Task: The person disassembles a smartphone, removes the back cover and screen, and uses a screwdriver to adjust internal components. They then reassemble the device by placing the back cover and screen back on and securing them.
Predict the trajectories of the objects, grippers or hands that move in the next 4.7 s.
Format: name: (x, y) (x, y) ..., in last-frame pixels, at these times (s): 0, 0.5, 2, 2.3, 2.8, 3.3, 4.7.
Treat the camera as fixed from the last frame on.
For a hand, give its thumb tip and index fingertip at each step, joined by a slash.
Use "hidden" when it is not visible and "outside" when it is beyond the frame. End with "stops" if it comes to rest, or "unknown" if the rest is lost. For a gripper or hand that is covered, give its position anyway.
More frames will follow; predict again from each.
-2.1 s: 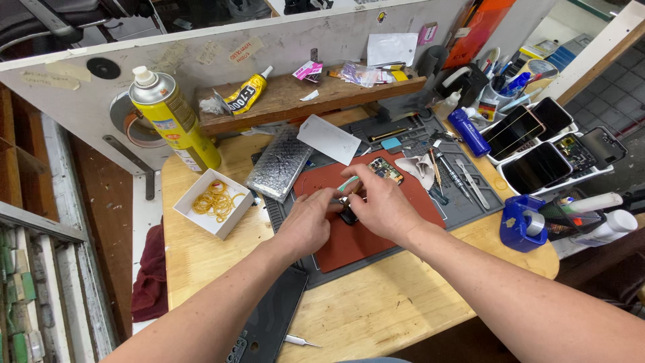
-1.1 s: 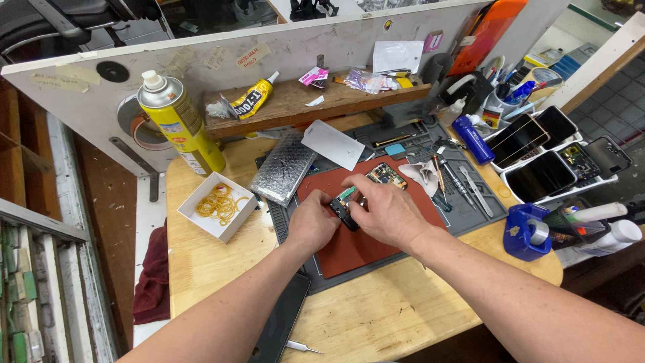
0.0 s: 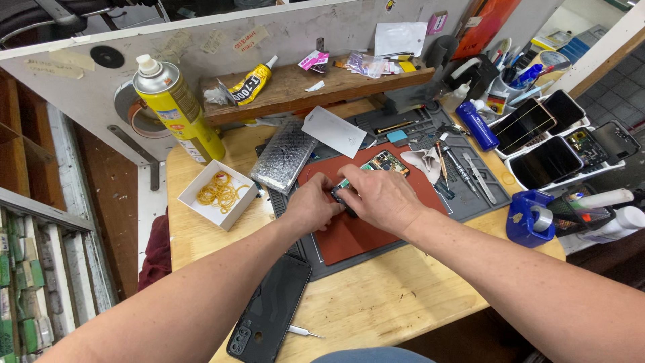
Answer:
smartphone body: (369, 176) (373, 177) (371, 177) (373, 182) (384, 171) stops
blue phone back cover: (269, 309) (269, 309) (269, 309) (269, 309) (269, 309) (269, 317) (337, 175)
black phone midframe: (270, 307) (270, 307) (270, 307) (270, 307) (270, 307) (271, 316) (337, 173)
metal tweezers: hidden hidden hidden (411, 226) (426, 211) hidden (441, 215)
left hand: (343, 209)/(331, 188) (344, 212)/(330, 188) (344, 214)/(330, 190) (349, 211)/(331, 178) (324, 198)/(312, 191) (301, 290)/(271, 244) (331, 141)/(341, 150)
right hand: (345, 193)/(349, 179) (345, 192)/(346, 169) (348, 193)/(346, 171) (407, 174)/(404, 159) (414, 196)/(422, 187) (375, 197)/(379, 184) (336, 161)/(339, 159)

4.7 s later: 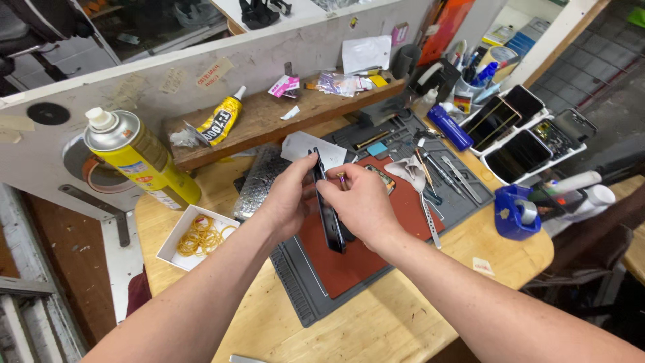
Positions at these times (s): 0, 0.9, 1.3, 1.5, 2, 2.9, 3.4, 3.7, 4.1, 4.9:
blue phone back cover: (326, 202) (336, 183) (304, 180) (313, 174) stops
black phone midframe: (332, 207) (369, 170) (382, 173) (384, 171) (356, 165) (350, 198) (353, 192) (354, 192) stops
left hand: (310, 162)/(321, 168) (317, 157)/(335, 157) (311, 158)/(295, 139) (308, 165)/(298, 138) (322, 143)/(365, 158) (359, 235)/(316, 179) (340, 250)/(296, 196) (342, 251)/(301, 196) (345, 246)/(302, 194) (344, 249)/(303, 200)
right hand: (320, 183)/(322, 179) (363, 154)/(364, 148) (395, 162)/(395, 157) (396, 163)/(395, 162) (368, 165)/(370, 165) (367, 176)/(365, 173) (380, 163)/(376, 160) (382, 164)/(378, 160) (373, 171)/(369, 167) (376, 171)/(373, 168)

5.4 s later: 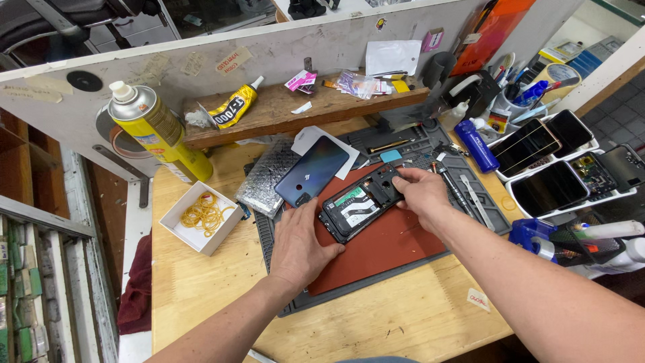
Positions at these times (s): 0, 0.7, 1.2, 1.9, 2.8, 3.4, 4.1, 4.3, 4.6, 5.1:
black phone midframe: (361, 203) (359, 205) (358, 206) (347, 190) (348, 177) (350, 178) (361, 213) stops
left hand: (343, 251)/(313, 195) (347, 250)/(316, 204) (348, 255)/(320, 198) (341, 226)/(317, 192) (336, 209)/(315, 184) (336, 211)/(314, 185) (336, 245)/(328, 198) (337, 251)/(327, 200) (337, 251)/(325, 203) (336, 253)/(321, 207)
right hand: (396, 178)/(394, 174) (389, 181)/(387, 177) (384, 186)/(387, 180) (403, 188)/(404, 184) (377, 212)/(393, 194) (376, 211)/(392, 195) (410, 206)/(407, 197) (394, 205)/(393, 189) (392, 205)/(389, 189) (387, 208)/(382, 186)

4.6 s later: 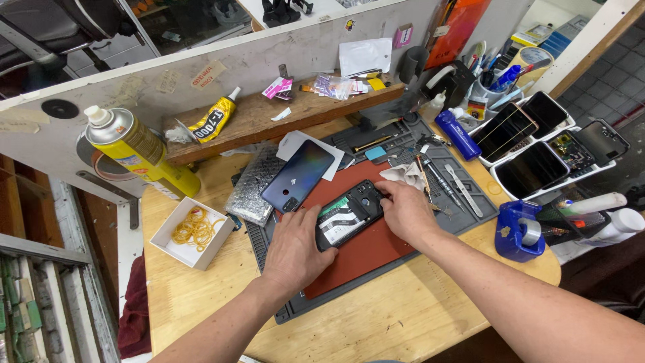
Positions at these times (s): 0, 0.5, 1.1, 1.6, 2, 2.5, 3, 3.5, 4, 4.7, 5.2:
smartphone body: (349, 215) (349, 216) (349, 219) (347, 217) (357, 212) (362, 212) (355, 212) stops
black phone midframe: (350, 213) (350, 214) (351, 217) (349, 215) (361, 208) (365, 209) (359, 210) stops
left hand: (332, 252)/(316, 206) (331, 255)/(312, 211) (330, 248)/(313, 214) (331, 246)/(314, 211) (364, 231)/(342, 191) (373, 226)/(349, 188) (360, 239)/(345, 204) (363, 238)/(347, 198) (364, 239)/(345, 193) (366, 234)/(345, 204) (358, 245)/(342, 203)
right hand: (383, 201)/(378, 186) (378, 205)/(371, 184) (378, 208)/(369, 185) (376, 207)/(367, 178) (375, 210)/(364, 182) (374, 214)/(361, 185) (381, 212)/(369, 190) (381, 218)/(367, 190) (383, 222)/(362, 182) (374, 222)/(361, 181) (381, 218)/(370, 182)

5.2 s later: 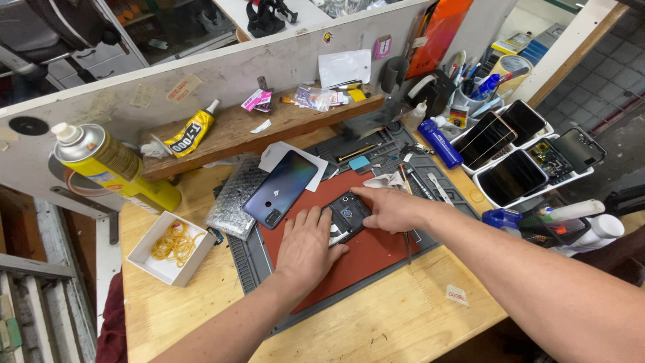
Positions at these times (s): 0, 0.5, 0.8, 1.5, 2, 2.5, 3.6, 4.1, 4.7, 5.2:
smartphone body: (339, 221) (338, 206) (342, 212) (325, 214) (316, 217) (310, 216) (337, 198) (347, 214) (347, 219) (334, 221)
black phone midframe: (344, 217) (338, 203) (342, 205) (324, 202) (316, 205) (306, 205) (340, 166) (348, 202) (349, 206) (333, 208)
left hand: (345, 255)/(328, 212) (326, 215)/(323, 209) (334, 214)/(336, 208) (315, 207)/(317, 200) (302, 211)/(301, 200) (301, 210)/(299, 201) (328, 169)/(327, 163) (344, 210)/(341, 206) (346, 214)/(343, 212) (328, 216)/(327, 209)
right hand: (367, 227)/(357, 190) (357, 210)/(357, 202) (351, 211)/(345, 202) (331, 210)/(327, 196) (332, 205)/(331, 198) (314, 208)/(309, 201) (350, 173)/(343, 161) (356, 207)/(351, 195) (362, 211)/(360, 203) (339, 211)/(338, 202)

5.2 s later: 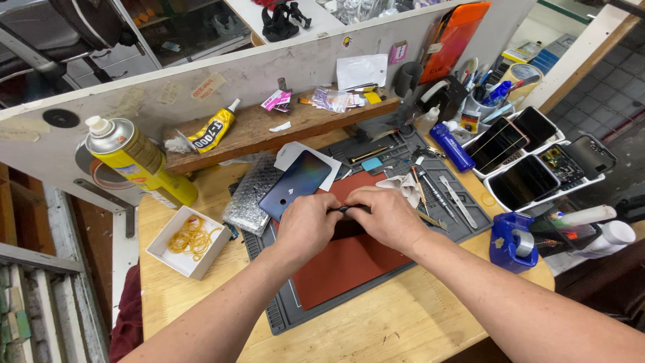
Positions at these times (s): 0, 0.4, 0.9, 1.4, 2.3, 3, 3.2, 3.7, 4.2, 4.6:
smartphone body: (345, 222) (335, 223) (317, 229) (314, 232) (326, 235) (337, 242) (343, 236) (339, 227) (340, 228) (336, 248)
black phone midframe: (345, 209) (336, 213) (320, 216) (317, 223) hidden hidden hidden hidden hidden hidden
left hand: (339, 216)/(338, 210) (325, 221)/(320, 205) (314, 222)/(310, 216) (308, 232)/(303, 227) (334, 210)/(320, 204) (359, 250)/(327, 208) (352, 253)/(323, 206) (345, 248)/(318, 202) (351, 250)/(321, 204) (368, 165)/(358, 157)
right hand: (350, 212)/(350, 202) (352, 213)/(354, 204) (330, 220)/(331, 213) (330, 226)/(332, 218) (339, 217)/(339, 222) (360, 219)/(358, 220) (372, 207)/(372, 211) (392, 164)/(386, 164) (388, 157)/(389, 152) (381, 172)/(384, 157)

